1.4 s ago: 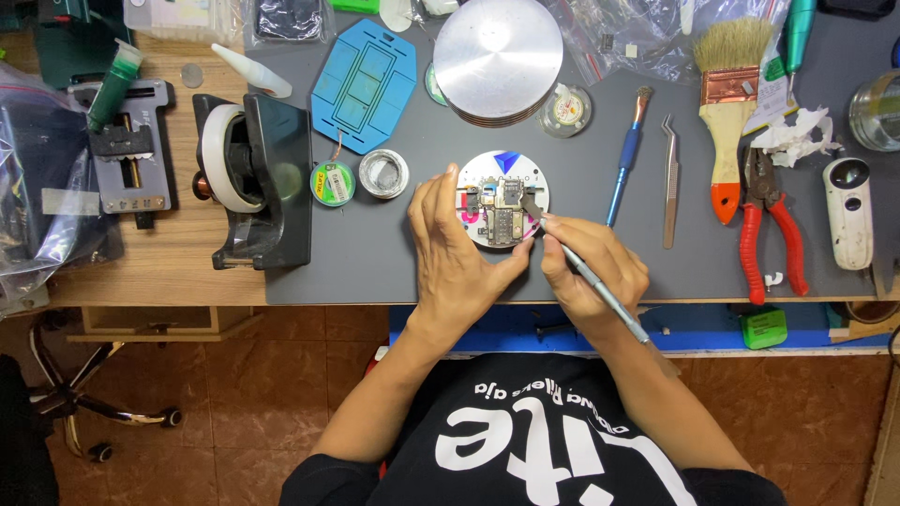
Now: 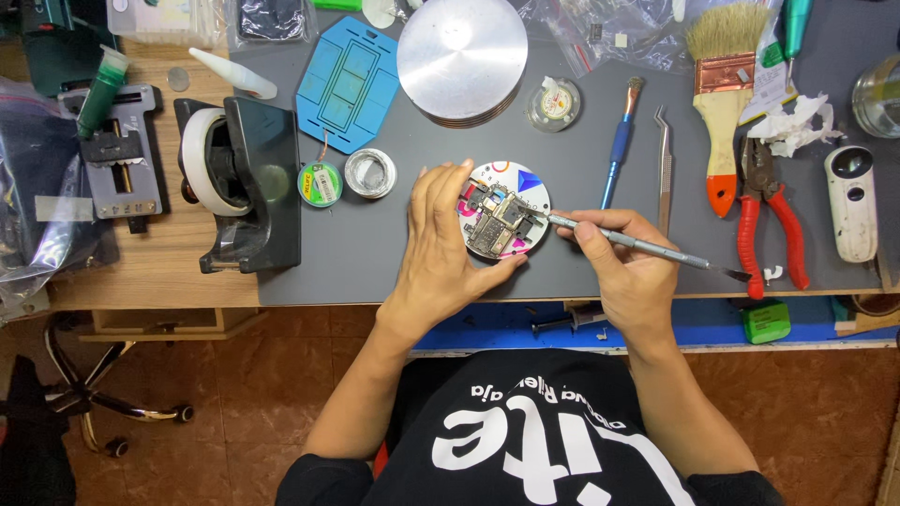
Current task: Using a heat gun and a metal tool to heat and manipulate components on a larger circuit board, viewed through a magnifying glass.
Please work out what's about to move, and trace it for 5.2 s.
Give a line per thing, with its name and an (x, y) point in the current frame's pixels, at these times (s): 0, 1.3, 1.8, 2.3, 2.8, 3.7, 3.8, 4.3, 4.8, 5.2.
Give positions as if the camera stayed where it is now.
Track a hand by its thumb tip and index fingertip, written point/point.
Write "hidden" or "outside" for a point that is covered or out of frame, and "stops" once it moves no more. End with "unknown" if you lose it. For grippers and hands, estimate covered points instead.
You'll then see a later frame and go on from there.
round white holder with circuit board: (502, 209) (504, 207) (504, 207) (505, 207) (512, 203) (513, 204) (513, 204) (514, 201) (552, 182) (552, 182)
silver double-ended scraper tool: (637, 245) (631, 240) (631, 243) (632, 241) (652, 251) (635, 249) (635, 249) (755, 253) hidden hidden
left hand: (523, 258)/(469, 165) (522, 262)/(483, 160) (523, 260)/(482, 162) (534, 262)/(475, 157) (518, 260)/(493, 157) (538, 255)/(484, 155) (539, 255)/(484, 155) (537, 261)/(490, 163) (420, 297)/(407, 298) (252, 276)/(232, 263)
right hand: (579, 223)/(575, 213) (578, 217)/(575, 212) (577, 221)/(572, 216) (579, 217)/(570, 216) (600, 224)/(590, 218) (577, 227)/(587, 224) (576, 227)/(587, 224) (697, 209)/(666, 212) unknown

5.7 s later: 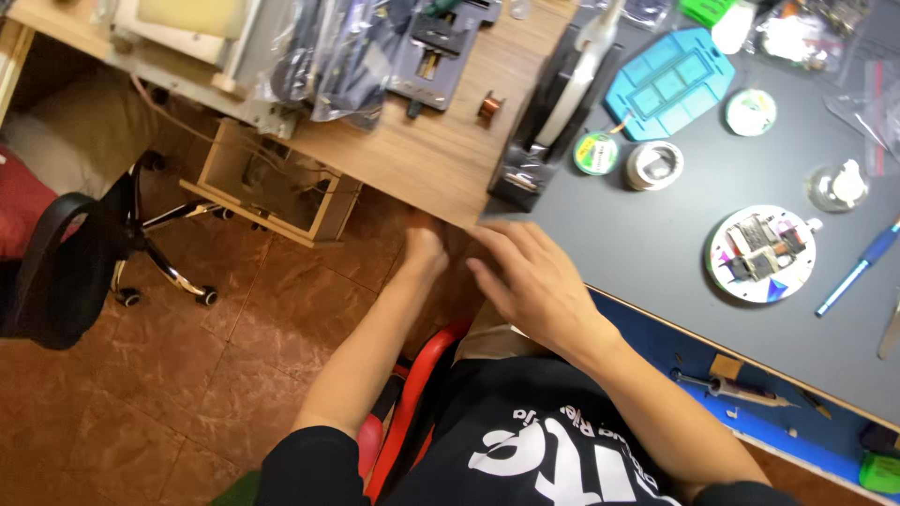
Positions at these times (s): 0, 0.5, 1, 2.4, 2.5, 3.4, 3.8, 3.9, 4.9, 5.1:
metal blade tool with green grip: hidden hidden hidden hidden hidden hidden (293, 198) (311, 235) (568, 294) (700, 325)
white tool drawer: hidden (388, 221) (381, 262) (381, 270) (385, 268) (385, 268) (385, 268) (385, 268) hidden hidden
left hand: (438, 181)/(443, 184) (401, 242)/(387, 237) (265, 280)/(268, 278) (247, 273)/(257, 251) (257, 268)/(267, 251) (355, 186)/(353, 185) (279, 198)/(285, 204) (290, 227)/(295, 235) (564, 243)/(558, 251) (664, 271)/(665, 255)
right hand: (473, 260)/(468, 232) (447, 298)/(444, 269) (419, 391)/(412, 349) (368, 246)/(336, 219) (349, 237)/(332, 221) (388, 293)/(387, 286) (387, 283)/(381, 265) (366, 328)/(368, 296) (564, 324)/(581, 279) (699, 346)/(685, 328)

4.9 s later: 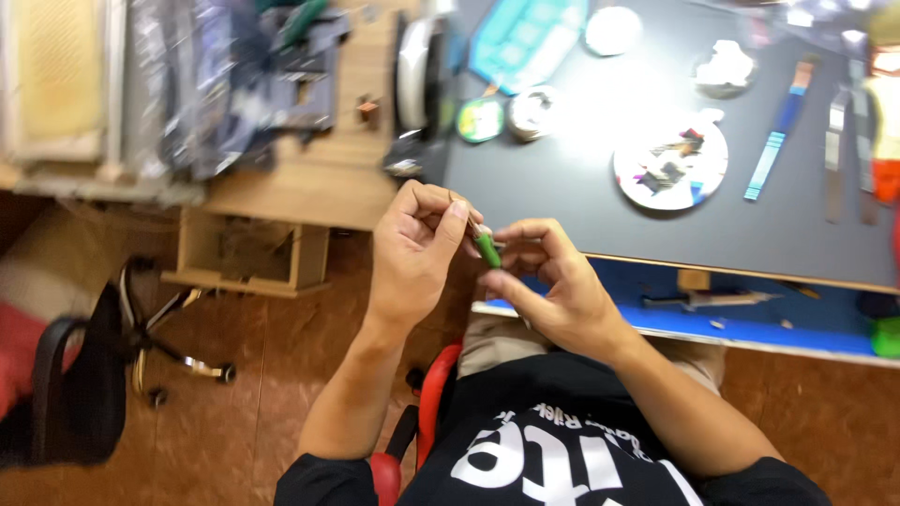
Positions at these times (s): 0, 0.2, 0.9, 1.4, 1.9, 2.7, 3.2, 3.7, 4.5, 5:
metal blade tool with green grip: (489, 253) (626, 245) (778, 232) (761, 221) (760, 220) (762, 227) (758, 228) (760, 232) (755, 231) (754, 225)
left hand: (464, 206)/(463, 216) (570, 204)/(569, 188) (685, 206)/(695, 85) stops
right hand: (498, 284)/(502, 236) (632, 266)/(613, 253) (737, 216)/(751, 193) (718, 197)/(732, 187) (718, 196)/(731, 186) (719, 202)/(734, 196) (718, 204)/(733, 198) (722, 206)/(737, 201) (718, 206)/(732, 201) (717, 203)/(733, 195)

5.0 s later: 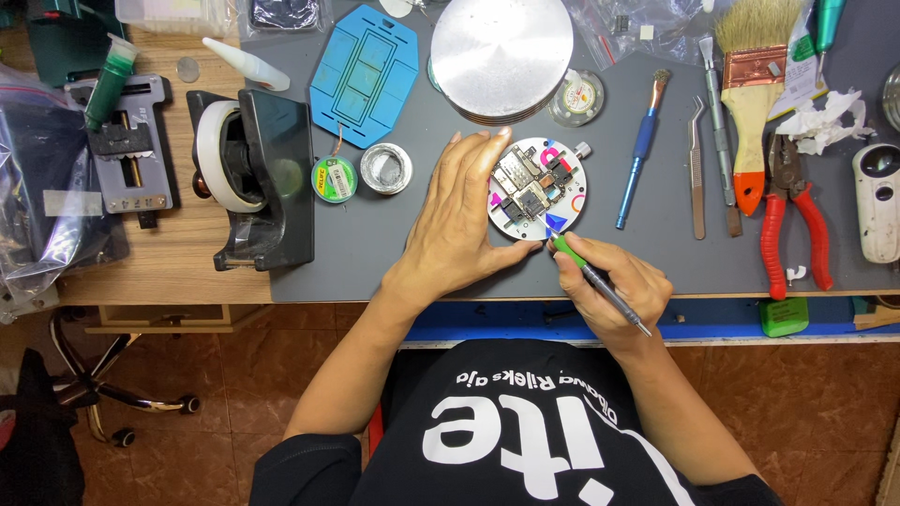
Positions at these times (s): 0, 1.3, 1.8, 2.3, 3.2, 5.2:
round white holder with circuit board: (536, 190) (541, 188) (526, 205) (531, 204) (530, 204) (526, 195)
metal blade tool with green grip: (592, 274) (623, 267) (632, 269) (603, 284) (591, 287) (476, 119)
left hand: (541, 245)/(506, 135) (546, 244)/(505, 149) (526, 267)/(515, 158) (535, 256)/(514, 161) (533, 255)/(513, 159) (491, 138)/(475, 79)
right hand: (557, 253)/(571, 243) (599, 243)/(593, 212) (594, 242)/(605, 208) (560, 246)/(578, 234) (557, 245)/(568, 237) unknown

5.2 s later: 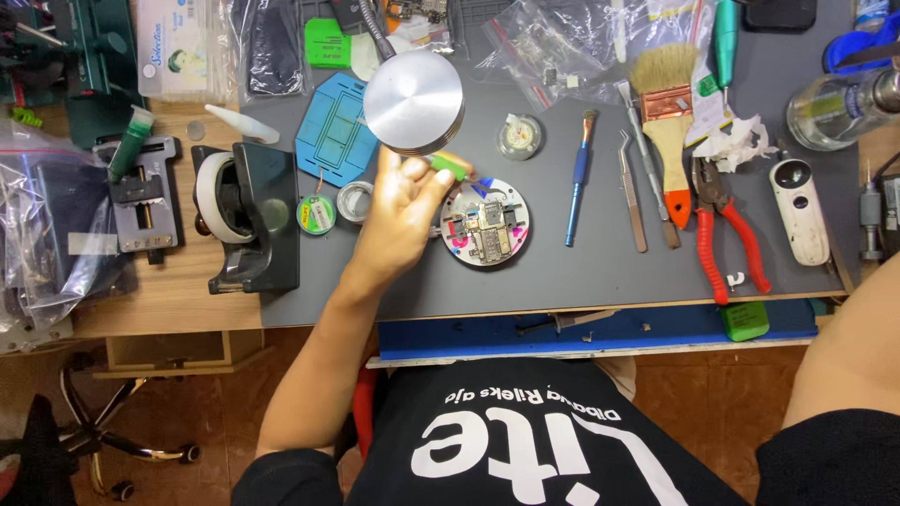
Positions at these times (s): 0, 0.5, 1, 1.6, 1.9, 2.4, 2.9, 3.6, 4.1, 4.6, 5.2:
metal blade tool with green grip: (433, 162) (473, 115) (485, 132) (492, 132) (489, 133) (494, 135) stops
black and teal heat gun: hidden hidden (799, 335) (665, 243) (645, 230) (634, 216) (634, 191) (639, 197) stops
left hand: (447, 177)/(430, 130) (486, 141)/(497, 110) (487, 147)/(500, 110) (491, 156)/(506, 123) (490, 156)/(504, 122) (493, 161)/(506, 119) (493, 160)/(504, 118) (495, 157)/(507, 119) stops

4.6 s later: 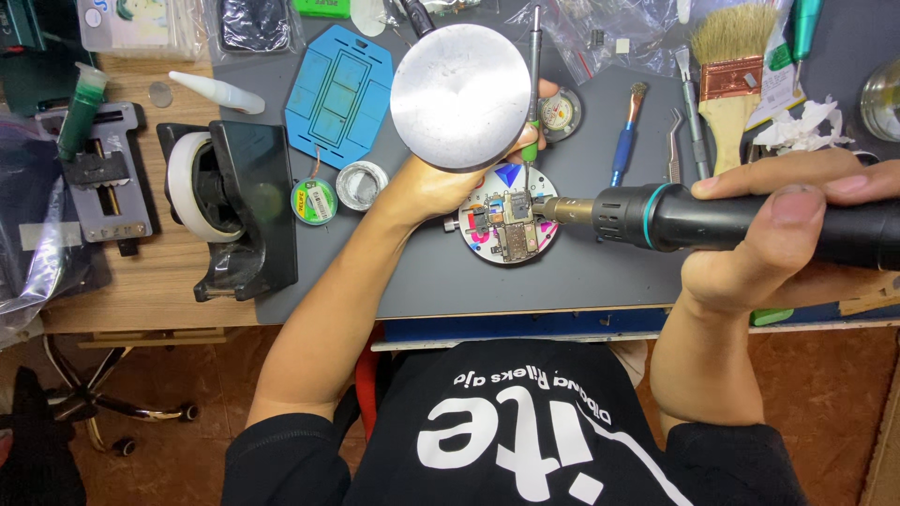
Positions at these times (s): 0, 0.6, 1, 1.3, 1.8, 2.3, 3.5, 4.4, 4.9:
right hand: (801, 188)/(824, 203) (796, 188)/(802, 205) (806, 190)/(811, 204) (801, 185)/(812, 197) (797, 189)/(813, 202) (804, 185)/(814, 193) (802, 188)/(821, 198) stops

